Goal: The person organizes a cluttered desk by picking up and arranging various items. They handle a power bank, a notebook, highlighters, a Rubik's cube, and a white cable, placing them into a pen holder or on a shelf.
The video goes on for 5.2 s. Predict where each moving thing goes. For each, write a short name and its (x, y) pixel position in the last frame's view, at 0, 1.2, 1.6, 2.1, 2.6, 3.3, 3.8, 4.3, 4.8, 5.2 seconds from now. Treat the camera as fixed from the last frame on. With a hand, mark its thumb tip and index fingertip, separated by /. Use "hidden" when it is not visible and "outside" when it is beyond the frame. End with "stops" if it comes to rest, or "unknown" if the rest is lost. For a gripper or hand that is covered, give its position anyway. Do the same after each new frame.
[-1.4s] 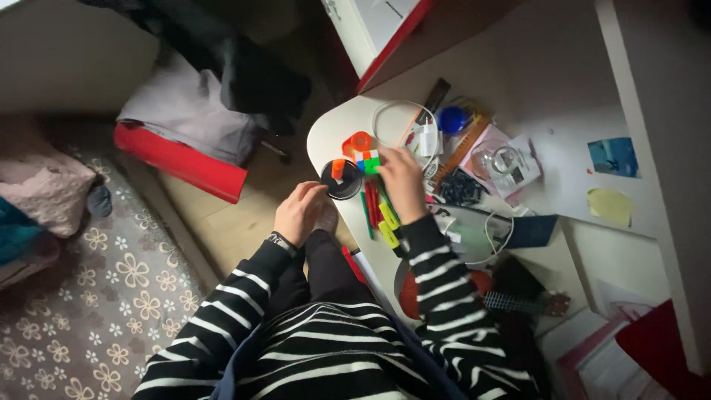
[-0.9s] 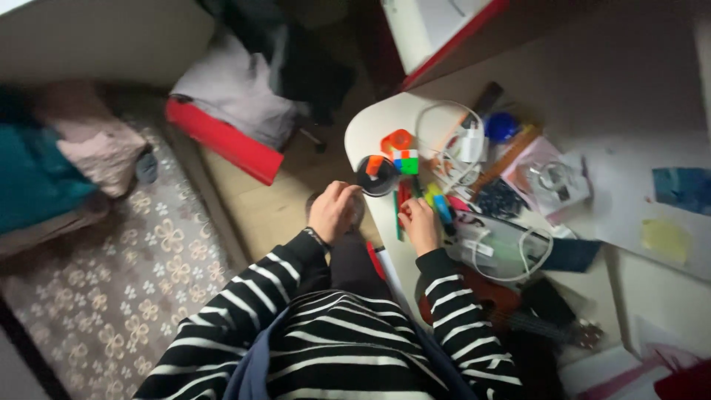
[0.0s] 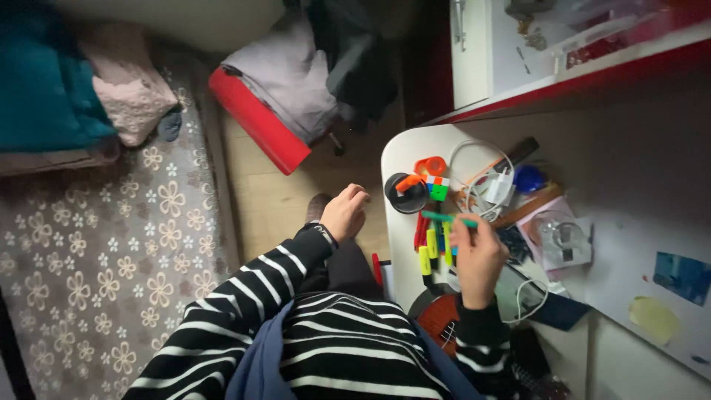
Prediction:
teal green pen: (449, 219) (390, 178) (390, 176) stops
red pen: (419, 231) (419, 231) (419, 231) (419, 231) (422, 233) (388, 199) (402, 189) hidden hidden hidden
yellow highlighter with black cap: (432, 246) (432, 246) (432, 246) (432, 246) (432, 246) (432, 246) (432, 246) (432, 246) (432, 246) (451, 233)
left hand: (358, 213)/(367, 202) (381, 201)/(383, 186) (381, 200)/(381, 187) (389, 208)/(386, 203) (380, 221)/(378, 217) (367, 214)/(373, 204) (367, 211)/(378, 192) (379, 219)/(390, 212) (378, 220)/(381, 217) (372, 220)/(370, 210)
right hand: (458, 223)/(460, 217) (387, 183)/(392, 176) (400, 183)/(412, 163) (410, 223)/(416, 222) (421, 220)/(424, 228) (377, 193)/(386, 192) (380, 190)/(387, 187) (428, 244)/(436, 245) (419, 248)/(429, 245) (439, 235)/(450, 234)

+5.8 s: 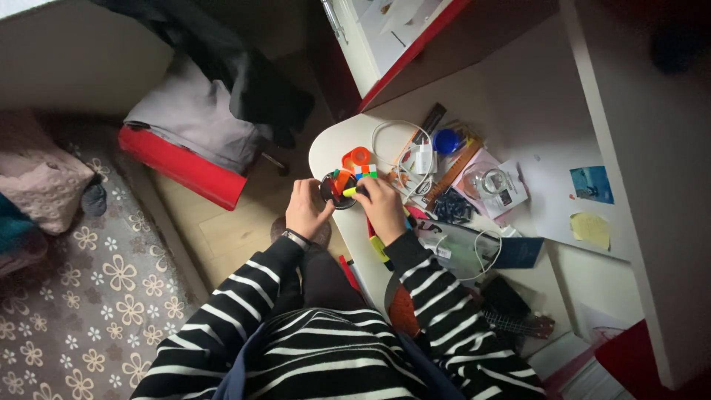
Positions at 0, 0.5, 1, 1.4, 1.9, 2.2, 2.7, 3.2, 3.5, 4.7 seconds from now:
black round pen holder: (339, 190) (339, 190) (339, 190) (339, 190) (339, 190) (339, 190) (339, 190) (339, 190) (339, 190) (376, 209)
chunky yellow highlighter with black cap: (379, 249) (379, 249) (379, 249) (379, 249) (389, 235) (393, 205) (387, 196) (362, 193) (365, 185) hidden
left hand: (332, 204)/(318, 183) (329, 204)/(318, 186) (322, 198)/(315, 176) (335, 216)/(332, 191) (333, 215)/(330, 193) (331, 216)/(329, 196) (327, 215)/(327, 202) (331, 216)/(328, 199) (340, 214)/(329, 178) (368, 231)/(380, 188)
right hand: (352, 197)/(358, 185) (342, 197)/(349, 186) (403, 214)/(410, 207) (385, 257)/(391, 244) (385, 246)/(396, 240) (393, 215)/(398, 206) (385, 200)/(396, 191) (354, 200)/(359, 187) (359, 197)/(366, 182) (423, 246)/(433, 237)

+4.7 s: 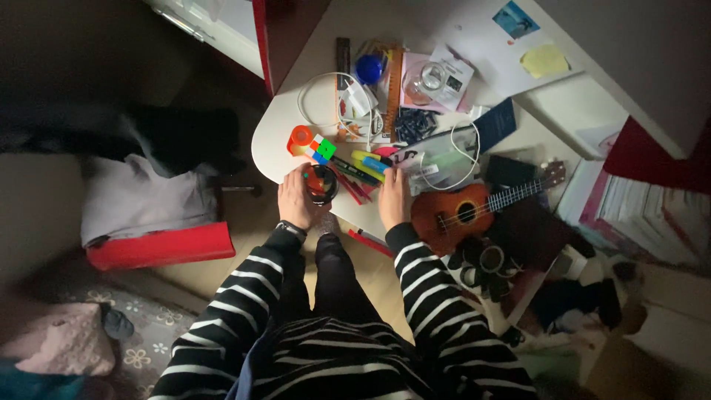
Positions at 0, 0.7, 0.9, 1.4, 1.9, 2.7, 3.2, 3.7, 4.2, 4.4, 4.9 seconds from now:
slim neon yellow highlighter: (370, 171) (391, 180) (383, 186) (337, 194) (321, 188) (332, 178) (332, 178) hidden hidden hidden hidden
blue highlighter: (375, 166) (375, 166) (375, 166) (375, 166) (375, 166) (375, 166) (377, 170) (343, 190) (329, 191) (326, 194) (321, 194)
left hand: (326, 208)/(308, 165) (326, 219)/(304, 178) (323, 221)/(302, 182) (321, 211)/(301, 177) (322, 210)/(304, 177) (316, 201)/(307, 177) (310, 199)/(305, 181) (312, 186)/(309, 179) (314, 184)/(309, 184) (313, 184)/(308, 184) (300, 190)/(297, 189)
right hand: (383, 188)/(385, 175) (403, 196)/(407, 187) (397, 203)/(400, 193) (341, 197)/(344, 193) (319, 188)/(326, 186) (395, 171)/(397, 163) (396, 171)/(396, 168) (356, 198)/(358, 185) (338, 194)/(334, 185) (336, 197)/(333, 187) (379, 160)/(379, 150)

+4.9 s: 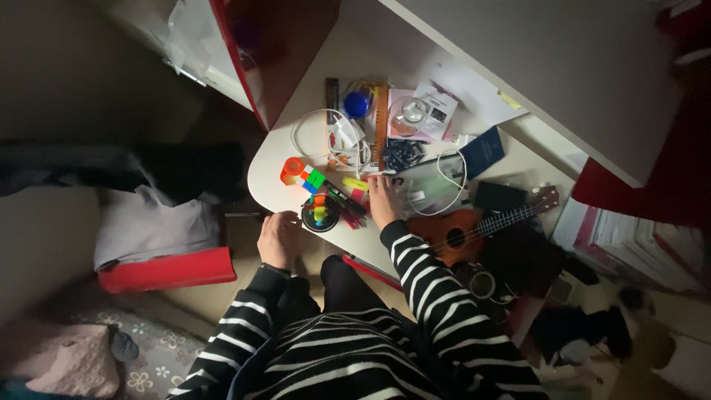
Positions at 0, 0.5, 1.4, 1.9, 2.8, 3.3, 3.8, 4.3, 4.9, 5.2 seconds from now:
pale yellow highlighter with black cap: (357, 183) (360, 185) (324, 222) (319, 215) (314, 215) (314, 215) hidden hidden hidden hidden
grey marker with blue cap: hidden hidden hidden hidden (349, 202) (349, 195) (341, 217) (323, 217) (304, 206) (305, 203)
left hand: (297, 221)/(294, 220) (296, 228)/(296, 219) (304, 232)/(303, 218) (306, 234)/(305, 222) (301, 233)/(302, 224) (299, 234)/(301, 224) (300, 215)/(296, 203) (306, 206)/(301, 205) (300, 215)/(298, 207) (299, 220)/(297, 209)
right hand: (373, 190)/(373, 181) (367, 193)/(370, 186) (325, 230)/(331, 216) (314, 228)/(315, 219) (359, 213)/(359, 201) (362, 211)/(367, 204) (354, 225)/(360, 217) (327, 222)/(330, 215) (302, 210)/(303, 202) (306, 212)/(305, 190)

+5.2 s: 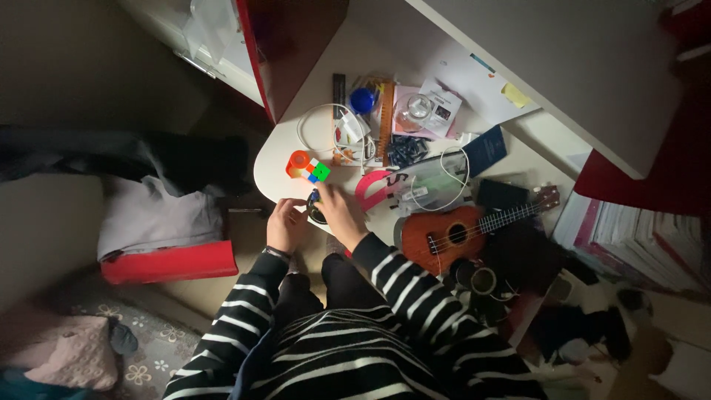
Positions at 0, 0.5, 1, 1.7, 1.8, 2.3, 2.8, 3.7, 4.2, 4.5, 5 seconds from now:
bright red pen: (352, 214) (352, 214) (352, 214) (354, 210) (354, 209) (352, 204) (354, 218) (339, 214) (322, 207) (320, 206) hidden
left hand: (307, 214)/(306, 203) (308, 216)/(307, 206) (308, 222)/(306, 215) (310, 225)/(310, 219) (310, 225)/(311, 219) (306, 224)/(310, 221) (344, 239)/(341, 227) (317, 236)/(308, 217) (317, 229)/(309, 209) (322, 217)/(314, 206) (313, 223)/(310, 207)
right hand: (315, 205)/(315, 183) (373, 204)/(381, 195) (355, 223)/(360, 219) (356, 218)/(358, 216) (355, 216)/(356, 212) (353, 220)/(360, 218) (352, 238)/(354, 236) (349, 217)/(344, 211) (317, 208)/(319, 202) (318, 206)/(322, 202) (368, 193)/(373, 188)

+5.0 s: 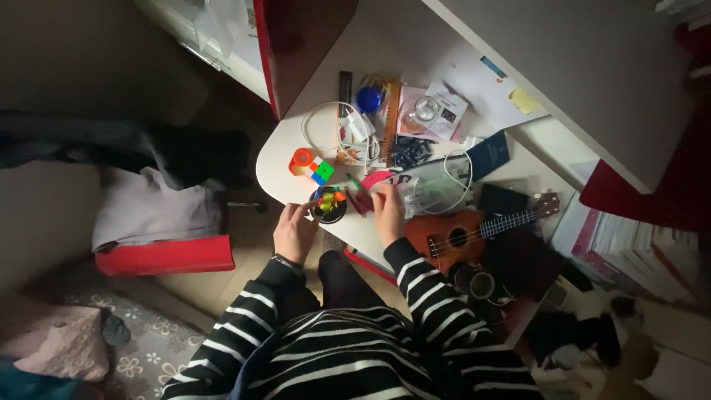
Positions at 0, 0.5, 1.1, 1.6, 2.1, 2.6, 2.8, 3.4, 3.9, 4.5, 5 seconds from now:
light green pen: (359, 186) (358, 181) (357, 187) (306, 209) (320, 204) stops
dark pink pen: (358, 202) (358, 202) (358, 202) (358, 202) (358, 202) (358, 202) (358, 202) (358, 202) (344, 199) (364, 200) (313, 222)
left hand: (316, 221)/(314, 204) (307, 224)/(311, 211) (296, 226)/(301, 215) (291, 227)/(295, 218) (285, 232)/(288, 225) (288, 232)/(292, 225) (287, 232)/(292, 225) (291, 231)/(296, 223) stops
right hand: (372, 193)/(378, 187) (369, 177)/(373, 178) (367, 187)/(370, 184) (311, 210)/(312, 204) (325, 206)/(326, 198) (326, 208)/(325, 201) (326, 211)/(326, 203) (366, 199)/(369, 195) (356, 191)/(350, 187) (368, 182)/(372, 186) (312, 224)/(312, 220)

